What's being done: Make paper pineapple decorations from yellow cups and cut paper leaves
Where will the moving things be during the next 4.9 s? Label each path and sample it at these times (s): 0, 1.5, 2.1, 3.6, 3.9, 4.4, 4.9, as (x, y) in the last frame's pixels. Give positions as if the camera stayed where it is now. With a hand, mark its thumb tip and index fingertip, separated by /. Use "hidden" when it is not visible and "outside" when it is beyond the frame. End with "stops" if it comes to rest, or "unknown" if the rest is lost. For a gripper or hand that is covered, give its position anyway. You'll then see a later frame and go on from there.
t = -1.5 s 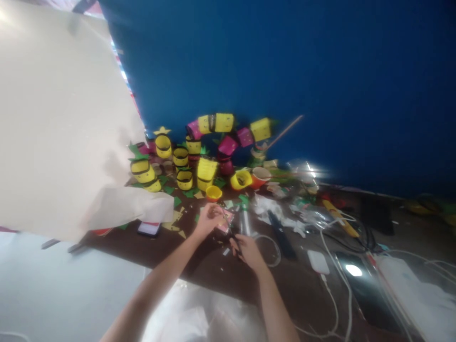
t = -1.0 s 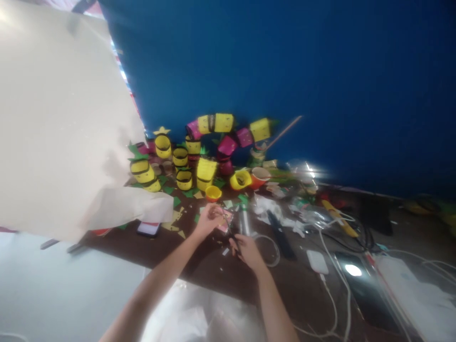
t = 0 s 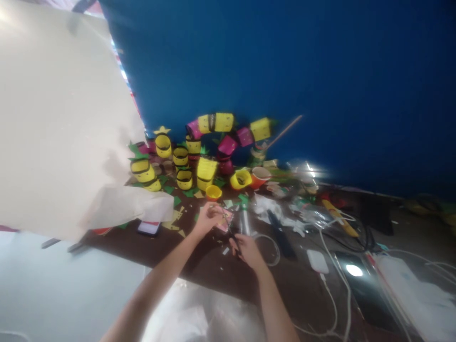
left hand: (224, 216)/(218, 207) (223, 218)/(220, 207) (223, 218)/(219, 207) (225, 217)/(223, 220) stops

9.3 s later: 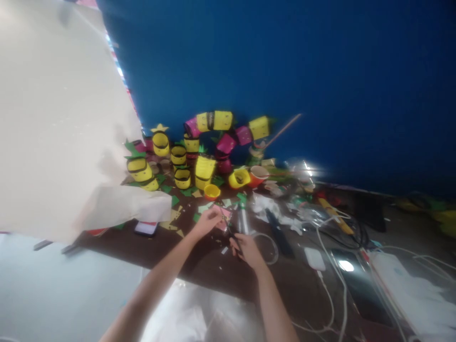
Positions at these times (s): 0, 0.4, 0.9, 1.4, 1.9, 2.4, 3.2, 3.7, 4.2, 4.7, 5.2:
black-handled scissors: (230, 233) (231, 232) (234, 219) (236, 218) (231, 221) (227, 223) (230, 222) (232, 222) stops
small yellow paper piece: (222, 215) (223, 214) (222, 204) (227, 203) (228, 206) stops
left hand: (223, 216)/(221, 220) (224, 215)/(221, 219) (222, 203)/(219, 199) (223, 205)/(224, 203) (224, 206)/(225, 206) (222, 206)/(223, 206) stops
right hand: (228, 237)/(234, 247) (229, 236)/(234, 246) (232, 220)/(232, 229) (233, 218)/(234, 229) (224, 226)/(231, 234) (223, 226)/(229, 236) (226, 224)/(234, 233) (228, 224)/(238, 235) (229, 224)/(237, 234) (230, 226)/(240, 235) (231, 225)/(241, 235)

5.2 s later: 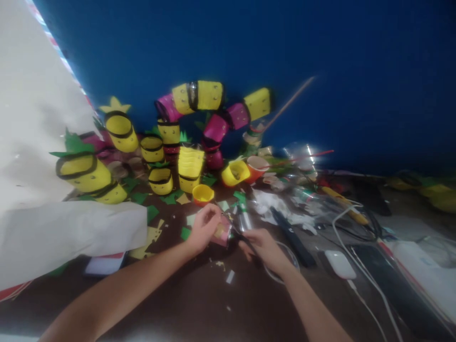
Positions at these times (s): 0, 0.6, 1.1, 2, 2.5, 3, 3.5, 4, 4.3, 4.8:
black-handled scissors: (239, 235) (239, 236) (239, 235) (239, 235) (250, 223) (251, 221) (248, 221) stops
small yellow paper piece: (223, 215) (222, 217) (203, 280) (203, 280) (203, 280) (203, 280) (203, 280) (203, 280) (204, 283) (216, 231)
tiny yellow paper cutout: hidden hidden (222, 216) (223, 215) (224, 216) (218, 229) stops
left hand: (223, 214)/(219, 218) (223, 214)/(219, 219) (223, 215)/(220, 220) (223, 216)/(220, 220) (225, 214)/(224, 218) (211, 225)/(211, 223) (210, 260)/(214, 254) (204, 286)/(207, 278) (204, 283)/(204, 282) (221, 235)/(214, 233)
right hand: (235, 241)/(249, 252) (236, 242)/(248, 252) (236, 242)/(246, 252) (236, 241)/(248, 252) (248, 231)/(255, 244) (249, 229)/(254, 242) (247, 231)/(252, 242) (245, 231)/(249, 240) stops

